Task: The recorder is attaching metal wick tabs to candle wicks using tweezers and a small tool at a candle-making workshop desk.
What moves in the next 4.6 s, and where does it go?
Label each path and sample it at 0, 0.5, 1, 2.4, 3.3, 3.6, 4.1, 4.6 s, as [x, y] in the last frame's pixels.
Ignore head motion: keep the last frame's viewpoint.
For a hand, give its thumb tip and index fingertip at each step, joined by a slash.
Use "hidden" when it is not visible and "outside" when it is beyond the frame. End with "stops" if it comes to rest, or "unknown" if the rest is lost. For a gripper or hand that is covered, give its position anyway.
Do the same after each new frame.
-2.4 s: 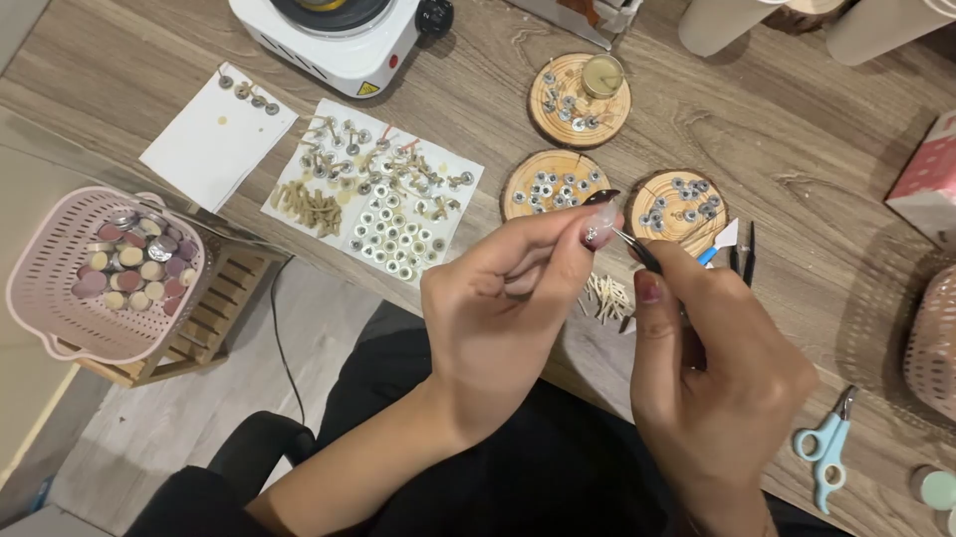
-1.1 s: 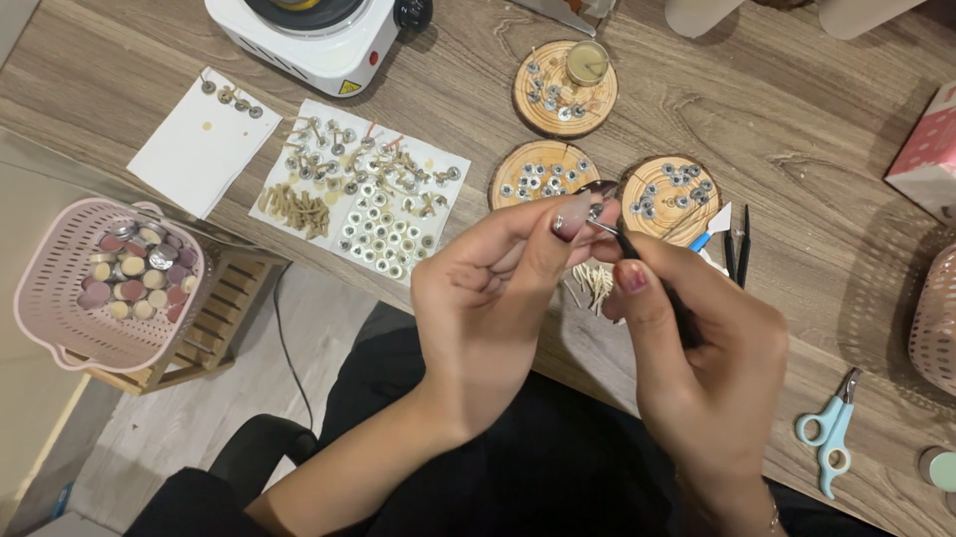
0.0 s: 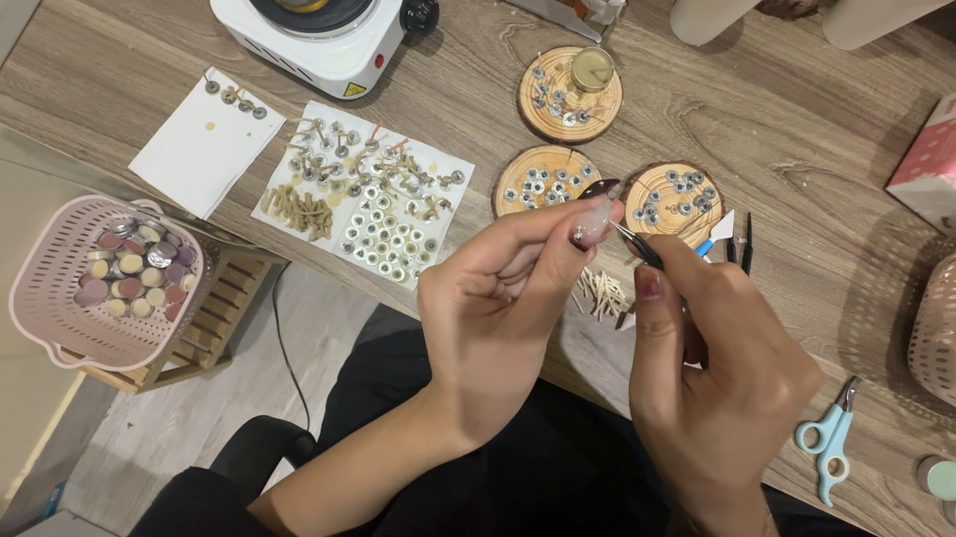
small round metal wick tab: [606, 219] [604, 219] [606, 216] [594, 228] [608, 213] [593, 200] [605, 227] [614, 237]
black curved-tip tweezers: [654, 263] [651, 259] [641, 247] [666, 283] [660, 263] [690, 267] [691, 285] [680, 291]
left hand: [583, 240]/[597, 205] [582, 239]/[595, 202] [579, 228]/[585, 191] [580, 239]/[587, 217] [594, 215]/[596, 190] [574, 210]/[583, 193] [586, 229]/[603, 219] [586, 235]/[613, 225]
right hand: [650, 266]/[659, 240] [646, 263]/[655, 241] [637, 253]/[652, 238] [632, 273]/[623, 250] [635, 255]/[651, 232] [674, 279]/[654, 258] [675, 285]/[670, 261] [665, 291]/[661, 269]

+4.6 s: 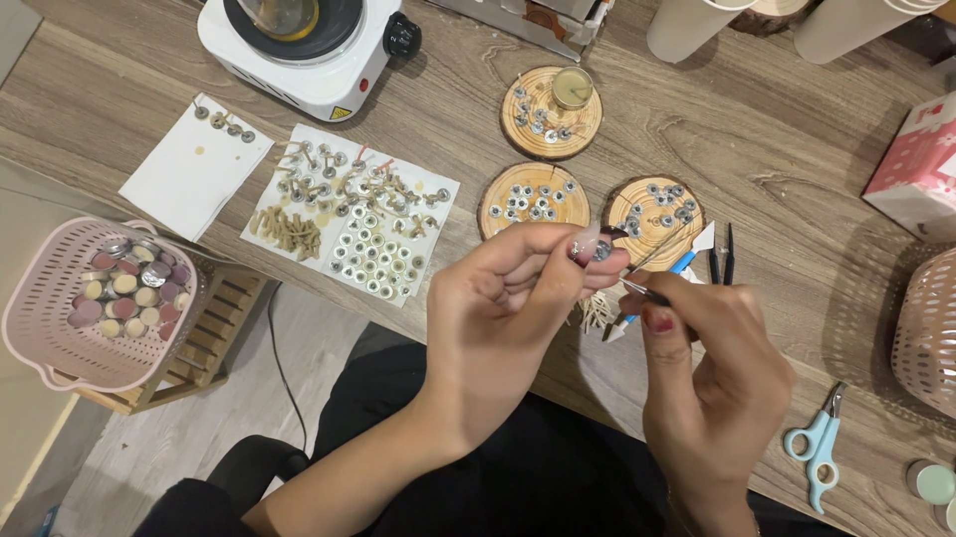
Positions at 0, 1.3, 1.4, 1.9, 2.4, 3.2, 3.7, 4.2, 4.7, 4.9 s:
small round metal wick tab: [600, 251] [564, 246] [565, 240] [588, 257] [619, 271] [602, 262] [616, 269] [638, 282] [662, 297] [656, 304]
black curved-tip tweezers: [662, 303] [845, 303] [834, 310] [823, 308] stops
slim steel tweezers: [668, 242] [668, 242] [668, 242] [668, 242] [696, 248] [753, 279] [740, 330] [699, 282] hidden hidden
left hand: [573, 249]/[600, 238] [542, 248]/[560, 235] [542, 243]/[558, 229] [567, 261]/[579, 250] [603, 284]/[604, 254] [604, 280]/[593, 247] [610, 292]/[591, 259] [605, 309]/[598, 275] [662, 319]/[666, 258] [667, 326]/[704, 277]
right hand: [652, 301]/[648, 280] [817, 308]/[834, 290] [808, 329]/[823, 306] [722, 302]/[743, 276] [660, 291]/[660, 269] [775, 295]/[791, 280] [750, 329]/[812, 337] [729, 285]/[738, 272] [664, 302]/[641, 284] [663, 306]/[643, 283]

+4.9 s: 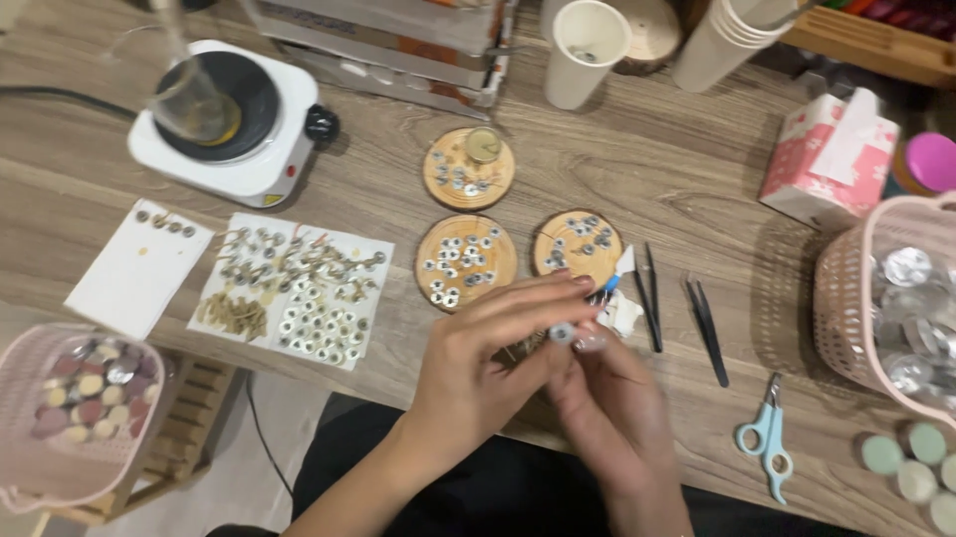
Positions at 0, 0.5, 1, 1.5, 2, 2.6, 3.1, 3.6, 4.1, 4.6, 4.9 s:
small round metal wick tab: [562, 333] [634, 246] [614, 246] [612, 246] [610, 247] [621, 247] [618, 244] [629, 247] [631, 247] [628, 249] [623, 250]
black curved-tip tweezers: [707, 331] [707, 331] [771, 324] [725, 314] [701, 309] [701, 309] [695, 291] [827, 287] [729, 276] [711, 308] [688, 325]
light blue scissors: [766, 436] [766, 436] [775, 427] [782, 420] [789, 414] [799, 406] [817, 403] stops
left hand: [577, 351]/[594, 303] [640, 262]/[626, 257] [615, 263]/[598, 256] [611, 264]/[600, 252] [612, 264]/[600, 255] [617, 262]/[612, 254] [610, 260]/[608, 256] [621, 262]/[613, 246] [617, 263]/[615, 243] [616, 263]/[615, 246] [613, 267]/[613, 251]
right hand: [593, 328]/[573, 309] [711, 325]/[745, 301] [779, 325]/[782, 298] [716, 299]/[728, 315] [783, 393]/[802, 403] [796, 430]/[817, 424] [702, 305]/[722, 296] [786, 271]/[750, 277] [694, 264]/[684, 259] [674, 286]/[667, 279] [655, 294]/[653, 285]

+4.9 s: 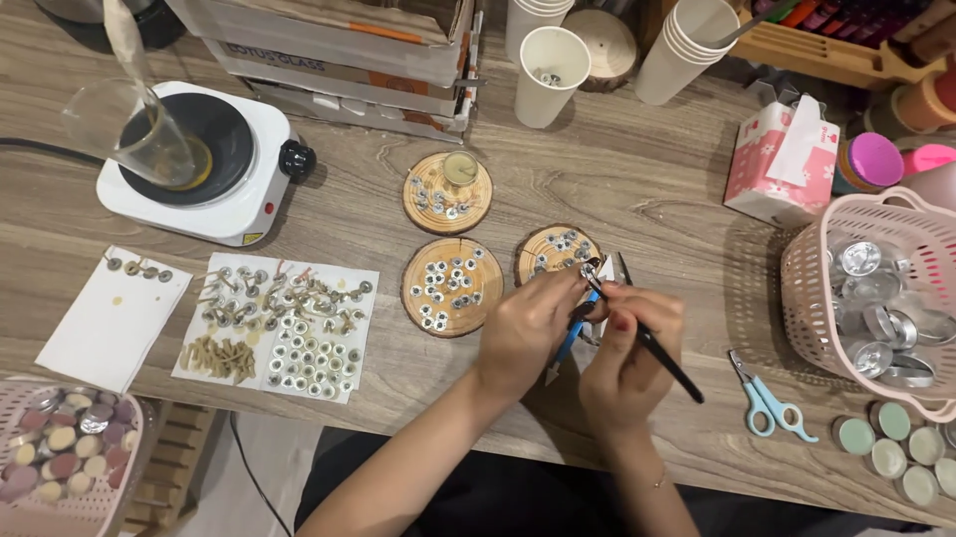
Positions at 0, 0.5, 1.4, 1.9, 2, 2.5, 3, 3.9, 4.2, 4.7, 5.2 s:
small round metal wick tab: [587, 270] [598, 274] [580, 268] [610, 275] [599, 285] [600, 272] [600, 282] [590, 267] [614, 301] [629, 314] [621, 340]
black curved-tip tweezers: [650, 342] [671, 349] [651, 347] [695, 359] [675, 357] [681, 338] [674, 344] [773, 358] [689, 351] [732, 317] [732, 317]
left hand: [579, 286]/[578, 271] [569, 296]/[590, 271] [573, 289]/[572, 269] [591, 295]/[593, 272] [580, 300]/[588, 280] [572, 292]/[588, 266] [577, 300]/[590, 277] [585, 289]/[583, 274] [596, 308]/[603, 289] [603, 331]/[617, 311] [566, 336]/[605, 314]
right hand: [618, 312]/[617, 303] [639, 319]/[635, 307] [619, 318]/[613, 307] [662, 330]/[658, 316] [648, 322]/[641, 315] [645, 316]/[636, 309] [640, 310]/[633, 305] [738, 323]/[722, 322] [703, 338]/[693, 314] [706, 361]/[701, 337] [645, 351]/[626, 330]

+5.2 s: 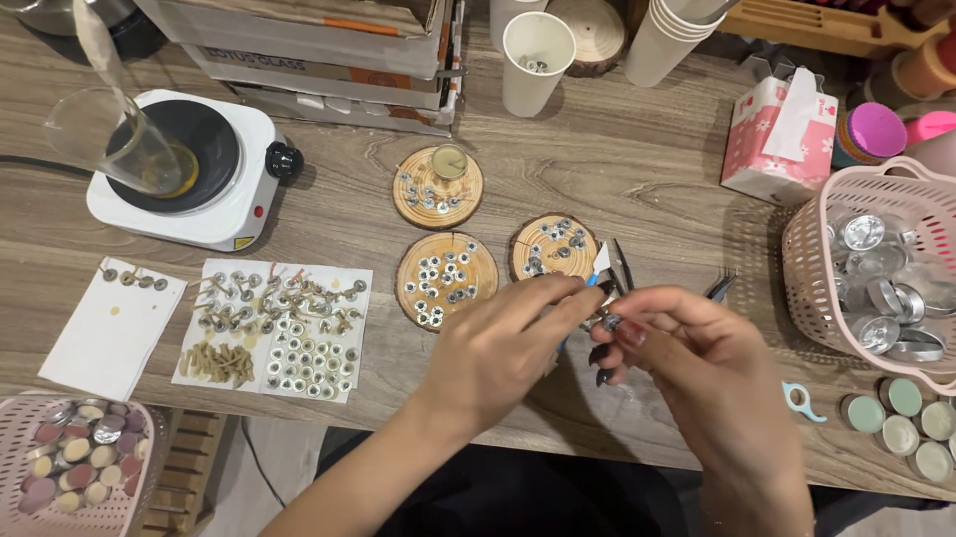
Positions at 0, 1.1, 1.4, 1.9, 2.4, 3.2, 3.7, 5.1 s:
small round metal wick tab: [609, 319] [640, 289] [628, 284] [621, 279] [649, 286] [656, 298] [585, 306] [529, 308]
slim steel tweezers: hidden [545, 252] [557, 266] [578, 254] hidden hidden hidden hidden
left hand: [553, 317]/[590, 293] [551, 279]/[550, 257] [567, 281]/[583, 274] [582, 276]/[590, 256] [582, 272]/[588, 239] [606, 274]/[615, 251] [562, 301]/[559, 297] [503, 304]/[513, 321]
right hand: [635, 329]/[616, 310] [659, 296]/[643, 285] [648, 295]/[627, 282] [638, 288]/[621, 281] [660, 295]/[644, 291] [673, 303]/[653, 305] [612, 307]/[594, 304] [561, 310]/[544, 299]

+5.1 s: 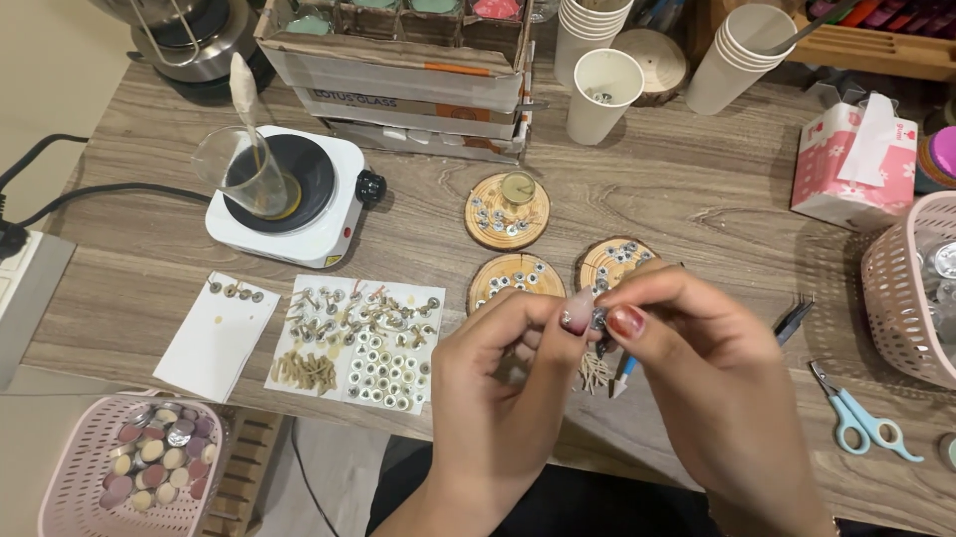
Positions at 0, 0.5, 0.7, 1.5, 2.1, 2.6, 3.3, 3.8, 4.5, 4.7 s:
small round metal wick tab: [599, 319] [604, 320] [588, 338] [560, 337] [548, 325] [561, 318] [580, 315] [584, 320] [591, 321] [592, 315]
slim steel tweezers: hidden hidden [631, 303] [587, 331] [587, 345] [731, 309] [668, 399] [657, 417] [686, 379] [689, 362]
left hand: [579, 314]/[586, 330] [586, 315]/[589, 318] [580, 334]/[579, 339] [539, 333]/[560, 333] [529, 320]/[556, 323] [542, 311]/[563, 315] [564, 313]/[575, 301] [567, 324]/[573, 304] stops
right hand: [627, 322]/[610, 312] [624, 325]/[614, 311] [604, 352]/[599, 335] [629, 349]/[606, 304] [626, 352]/[600, 316] [733, 319]/[725, 294] [636, 370]/[625, 342] [619, 370]/[608, 343] [643, 354]/[623, 329] [647, 349]/[635, 329]

